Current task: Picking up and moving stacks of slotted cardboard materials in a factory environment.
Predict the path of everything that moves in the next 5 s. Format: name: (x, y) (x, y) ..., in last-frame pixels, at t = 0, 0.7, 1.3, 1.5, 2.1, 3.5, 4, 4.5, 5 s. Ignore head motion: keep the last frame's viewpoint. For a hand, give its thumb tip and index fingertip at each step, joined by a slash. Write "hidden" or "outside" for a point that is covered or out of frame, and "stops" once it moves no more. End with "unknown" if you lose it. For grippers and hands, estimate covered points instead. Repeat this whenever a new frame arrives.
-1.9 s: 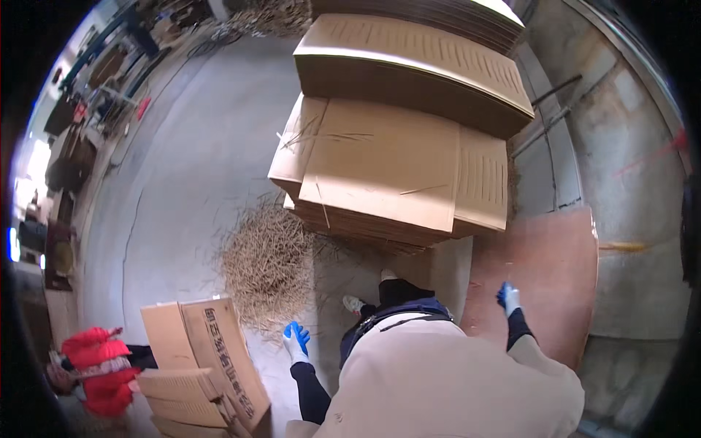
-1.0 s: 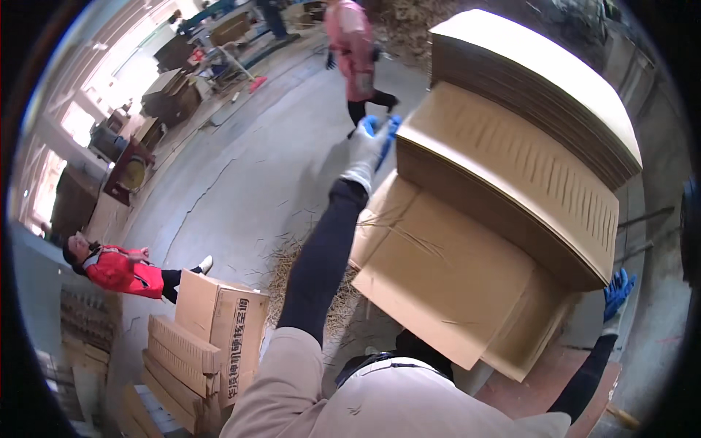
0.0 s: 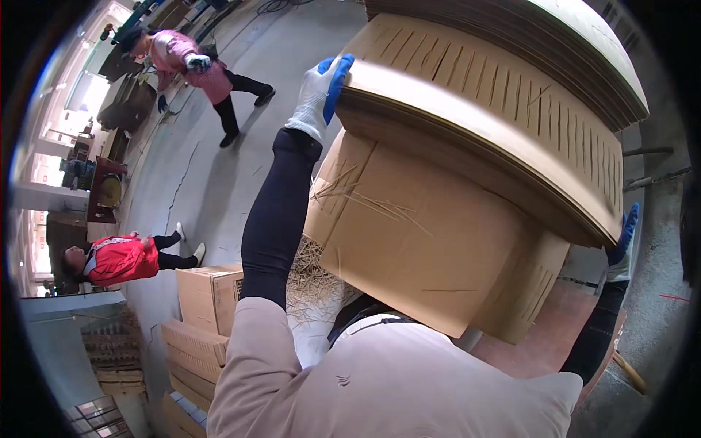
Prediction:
bundle of slotted cardboard sheets: (498, 109) (502, 102) (506, 110) (508, 109) (515, 112) (472, 133) (408, 119) (395, 257) (434, 183)
left hand: (349, 54)/(348, 60) (340, 42)/(338, 55) (346, 61)/(337, 69) (348, 67)/(335, 72) (353, 44)/(329, 58) (270, 90)/(278, 74) unknown
right hand: (616, 223)/(631, 205) (627, 219)/(635, 201) (617, 213)/(619, 196) (614, 201)/(607, 194) (625, 196)/(611, 189) (626, 263)/(629, 244) (606, 300)/(616, 264) (636, 182)/(643, 131) (582, 160)/(577, 132)

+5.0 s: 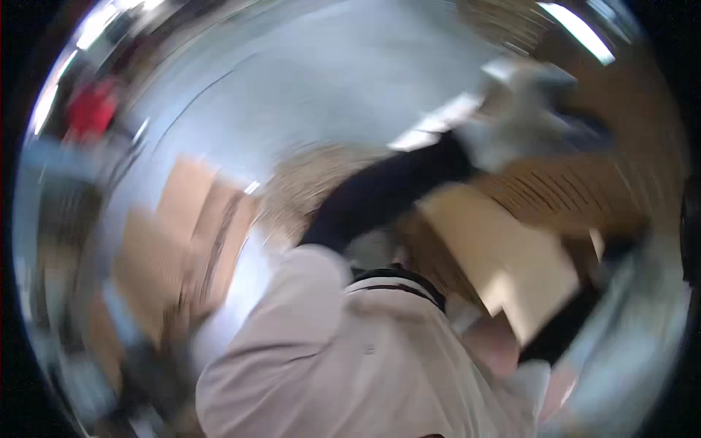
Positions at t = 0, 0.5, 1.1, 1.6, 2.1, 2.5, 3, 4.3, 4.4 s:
bundle of slotted cardboard sheets: (580, 164) (584, 185) (577, 187) (568, 165) (469, 77) (282, 51) (256, 91) (288, 103) (283, 99)
left hand: (599, 150)/(596, 117) (589, 178)/(570, 136) (589, 177)/(568, 108) (555, 172)/(537, 121) (396, 112)/(371, 66) (247, 162)/(236, 136) (221, 205)/(229, 174) (243, 147)/(251, 137) (235, 142)/(246, 132)
right hand: (621, 213)/(621, 197) (589, 167)/(589, 156) (584, 167)/(587, 155) (594, 178)/(601, 166) (557, 143)/(577, 113) (421, 84)/(419, 69) (360, 119)/(359, 102) (342, 130)/(347, 112) (336, 127)/(342, 110)

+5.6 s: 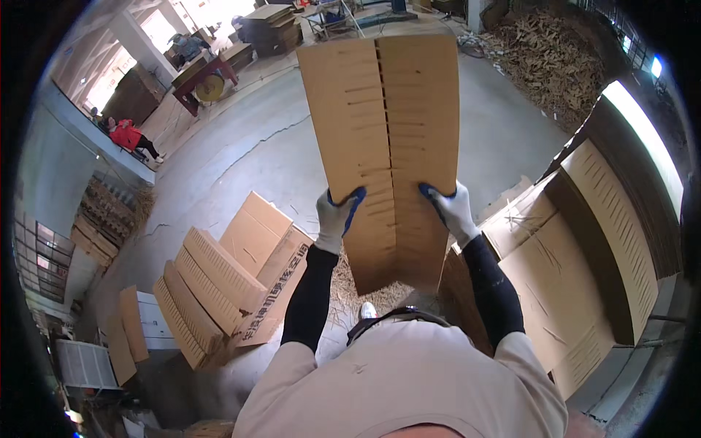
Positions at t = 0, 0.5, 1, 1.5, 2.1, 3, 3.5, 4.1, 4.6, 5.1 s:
bundle of slotted cardboard sheets: (390, 159) (373, 158) (379, 138) (417, 125) (368, 211) (379, 252) (470, 216) (558, 271) (521, 294) (509, 316)
half bundle of slotted cardboard sheets: hidden hidden hidden hidden hidden hidden (309, 194) (445, 122) (559, 177) (554, 271)
left hand: (356, 191)/(350, 183) (337, 203)/(335, 193) (339, 204)/(331, 188) (290, 89)/(270, 67) (333, 206)/(313, 165) (355, 250)/(338, 212) (302, 164)/(301, 119) (420, 182)/(430, 135) (586, 306)/(608, 296) (597, 344)/(605, 350)
right hand: (426, 189)/(430, 177) (424, 183)/(424, 167) (456, 106)/(451, 81) (484, 122)/(502, 87) (417, 222)/(424, 187) (414, 230)/(431, 210) (493, 154)/(499, 130) (663, 258)/(667, 243) (599, 359)/(596, 355) (559, 367)/(555, 369)

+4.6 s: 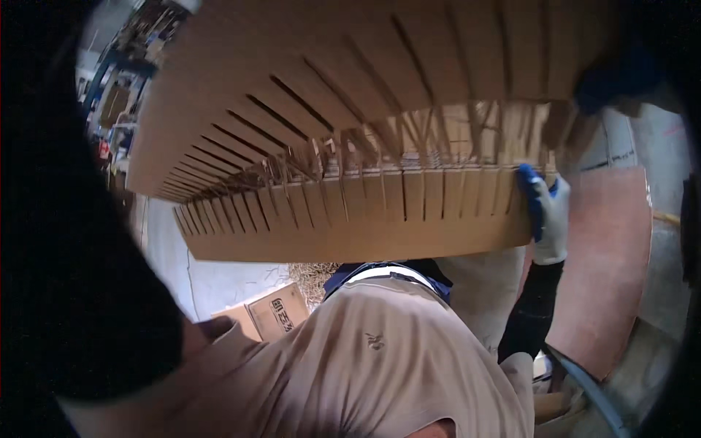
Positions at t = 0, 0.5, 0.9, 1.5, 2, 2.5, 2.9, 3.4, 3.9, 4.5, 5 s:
bundle of slotted cardboard sheets: (361, 217) (404, 216) (384, 215) (332, 193) (330, 195) (318, 200) (329, 232) (316, 261) (259, 219) (354, 125) (244, 255)
half bundle of slotted cardboard sheets: (318, 71) (422, 121) (360, 104) (360, 104) (365, 102) (340, 113) (333, 93) (353, 118) (321, 143) stops
left hand: (392, 189)/(407, 146) (519, 145)/(536, 139) (469, 134)/(470, 102) (265, 195)/(276, 186) (264, 181)/(274, 177) (270, 204)/(276, 198) (274, 253)/(276, 246) (252, 273)/(255, 266) (162, 242)/(162, 229) (92, 177)/(82, 167) (127, 234)/(107, 217)
right hand: (528, 169)/(523, 164) (508, 199)/(508, 200) (506, 192)/(502, 195) (413, 91)/(421, 55) (252, 138)/(254, 120) (243, 142)/(253, 134) (226, 122)/(234, 116) (266, 128)/(260, 103) (277, 223)/(253, 194) (401, 156)/(399, 110) (266, 251)/(246, 222)

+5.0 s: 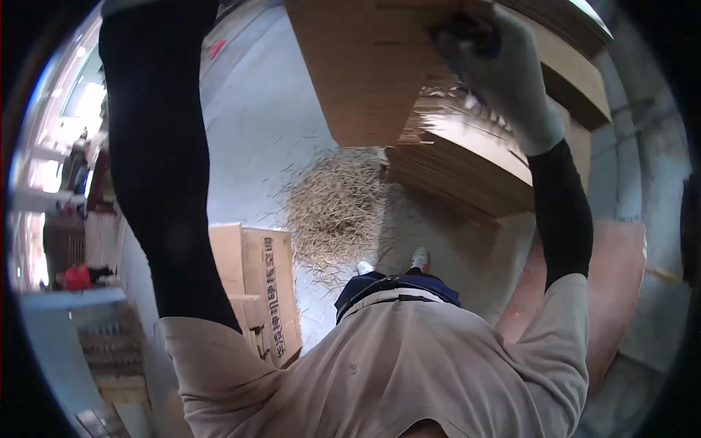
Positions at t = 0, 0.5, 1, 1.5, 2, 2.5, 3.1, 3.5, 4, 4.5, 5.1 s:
bundle of slotted cardboard sheets: (367, 66) (253, 197) (234, 187) (217, 198) (206, 208) (216, 237) (218, 242) (222, 233) (229, 232) (241, 233) (251, 216)
left hand: outside (240, 200)/(201, 188) (215, 213)/(185, 211) (204, 201)/(193, 210) (197, 223)/(183, 231) (207, 254)/(192, 271) (204, 260)/(193, 288) (208, 247)/(197, 261) (218, 248)/(205, 267) (224, 252)/(215, 259) (236, 236)/(223, 240)
right hand: (432, 47)/(431, 15) (286, 167)/(277, 134) (275, 183)/(264, 171) (261, 195)/(242, 167) (201, 167)/(180, 141) (206, 135)/(195, 121) (224, 191)/(206, 181) (213, 193)/(201, 184) (201, 182)/(202, 186) (219, 132)/(213, 148) (228, 160)/(222, 163)

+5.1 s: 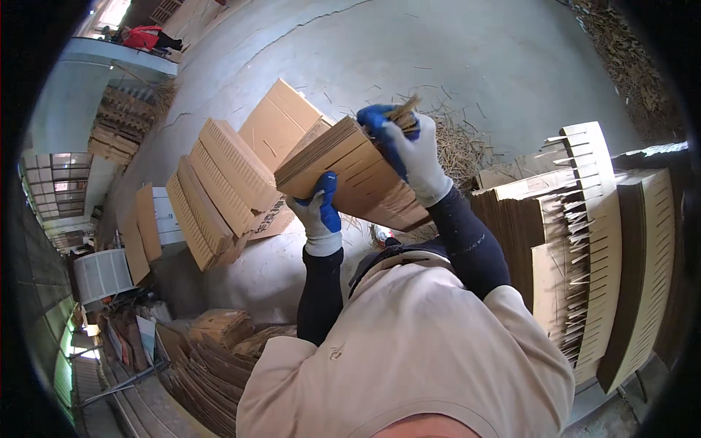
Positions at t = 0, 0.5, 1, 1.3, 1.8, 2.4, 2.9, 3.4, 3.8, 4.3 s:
bundle of slotted cardboard sheets: (348, 175) (339, 178) (335, 181) (338, 181) (340, 169) (342, 167) (335, 168) (324, 163) (327, 158) (326, 167)
left hand: (319, 183)/(303, 169) (309, 181)/(295, 170) (305, 186)/(295, 173) (302, 179)/(290, 169) (311, 168)/(296, 156) (310, 168)/(299, 155) (290, 166)/(279, 160) (291, 164)/(278, 155) (297, 164)/(282, 153) (286, 168)/(272, 156)
right hand: (379, 117)/(369, 108) (367, 164)/(359, 129) (373, 128)/(361, 128) (442, 96)/(423, 94) (377, 145)/(369, 130) (395, 124)/(382, 129) (443, 98)/(431, 95) (365, 134)/(357, 127) (383, 122)/(372, 130) (397, 120)/(379, 97)

